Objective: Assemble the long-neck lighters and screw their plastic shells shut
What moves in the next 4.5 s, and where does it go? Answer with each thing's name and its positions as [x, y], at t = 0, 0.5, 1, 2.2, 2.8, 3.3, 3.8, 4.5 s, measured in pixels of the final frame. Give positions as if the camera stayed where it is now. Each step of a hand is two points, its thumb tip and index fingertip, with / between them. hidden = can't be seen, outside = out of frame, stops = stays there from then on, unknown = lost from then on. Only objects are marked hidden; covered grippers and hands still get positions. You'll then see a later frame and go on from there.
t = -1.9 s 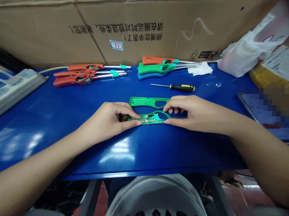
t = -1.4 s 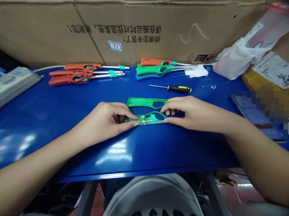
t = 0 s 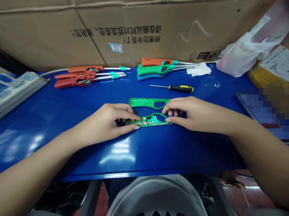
left hand: [139, 128]/[144, 123] [142, 126]/[144, 121] [141, 124]/[148, 122] [142, 125]/[147, 119] [141, 123]/[147, 117] [141, 124]/[144, 121] [140, 123]/[143, 123] [141, 126]/[142, 123]
right hand: [167, 119]/[164, 117] [168, 118]/[165, 117] [154, 119]/[153, 122] [156, 118]/[156, 122] [155, 118]/[155, 121] [161, 112]/[157, 112] [158, 127]/[149, 125] [160, 126]/[151, 123]

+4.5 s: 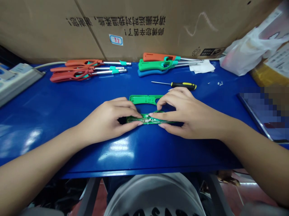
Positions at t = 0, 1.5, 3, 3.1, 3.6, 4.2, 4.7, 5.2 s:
green long-neck lighter body: [150, 120] [156, 117] stops
left hand: [142, 123]/[143, 121] [142, 126]/[156, 121] stops
right hand: [162, 123]/[152, 121] [170, 121]/[172, 124] [173, 118]/[170, 123] [173, 118]/[170, 122] [172, 119]/[167, 119] [167, 118]/[166, 121] [173, 118]/[167, 118] [172, 119]/[166, 118]

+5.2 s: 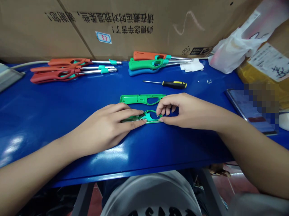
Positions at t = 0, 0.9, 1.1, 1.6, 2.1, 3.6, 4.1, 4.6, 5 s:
green long-neck lighter body: [148, 118] [146, 118] [146, 119] [141, 119] [146, 119] [147, 118] stops
left hand: [133, 126]/[146, 122] [125, 120]/[126, 121] [126, 121]/[125, 122] [125, 121]/[125, 122] [126, 122]/[126, 122] [134, 123]/[135, 119] [131, 125]/[136, 121] [124, 125]/[135, 120] [136, 124]/[139, 118]
right hand: [164, 118]/[158, 118] [167, 119]/[170, 121] [167, 118]/[168, 119] [159, 136]/[141, 126] [164, 121]/[143, 103] [167, 120]/[171, 121] [169, 119]/[172, 120] [170, 118]/[172, 119] [171, 117]/[173, 120]

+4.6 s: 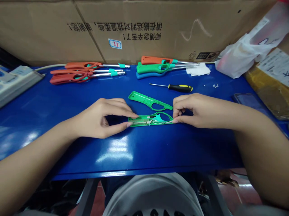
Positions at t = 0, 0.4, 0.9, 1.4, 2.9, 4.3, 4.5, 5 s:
left hand: [131, 125]/[142, 121] [142, 124]/[145, 119] [143, 123]/[145, 120] [143, 121]/[145, 117] [142, 122]/[145, 118] [141, 126]/[150, 120] stops

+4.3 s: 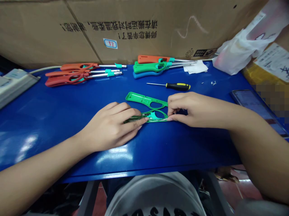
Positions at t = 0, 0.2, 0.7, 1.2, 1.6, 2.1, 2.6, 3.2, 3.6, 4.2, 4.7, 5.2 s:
green long-neck lighter body: [151, 116] [152, 116] [151, 117] [151, 116] [150, 117] [152, 116] [149, 118] [149, 118] [149, 118] [146, 120] stops
green plastic shell half: [146, 101] [146, 101] [146, 101] [146, 101] [146, 101] [146, 101] [146, 99] [146, 101] [150, 103] [144, 115] [143, 117] [143, 117]
left hand: [139, 126]/[148, 120] [139, 126]/[148, 120] [139, 126]/[148, 121] [139, 127]/[149, 122] [139, 122]/[146, 113] [139, 126]/[151, 121] [130, 104]/[136, 90] [126, 98]/[130, 98] [128, 97]/[128, 106] [131, 123]/[135, 113] [132, 125]/[136, 115] [132, 124]/[137, 115]
right hand: [171, 117]/[172, 121] [170, 117]/[171, 121] [171, 117]/[172, 121] [171, 117]/[172, 121] [167, 117]/[173, 118] [165, 119]/[168, 118] [162, 106]/[163, 103] [168, 101]/[155, 91] [162, 111]/[158, 96] [155, 121]/[156, 111] [155, 122]/[155, 113] [154, 123]/[155, 114]

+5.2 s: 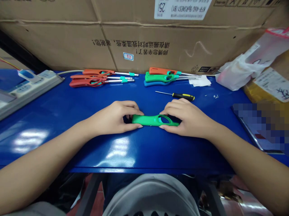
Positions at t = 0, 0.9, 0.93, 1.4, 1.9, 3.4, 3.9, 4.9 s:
green long-neck lighter body: [153, 124] [153, 125] [153, 125] [152, 125] [153, 126] [154, 114] [153, 116] [156, 119]
green plastic shell half: [152, 120] [152, 121] [152, 121] [152, 121] [152, 122] [153, 112] [152, 112] [154, 116]
left hand: [142, 126]/[146, 118] [142, 126]/[146, 119] [142, 126]/[146, 119] [143, 127]/[146, 120] [143, 127]/[147, 119] [140, 119]/[139, 118] [147, 116]/[144, 119] [148, 122]/[156, 115]
right hand: [161, 126]/[161, 119] [162, 127]/[162, 119] [162, 127]/[162, 119] [162, 128]/[163, 120] [162, 128]/[163, 120] [168, 115]/[166, 111] [170, 115]/[167, 111] [163, 124]/[157, 114]

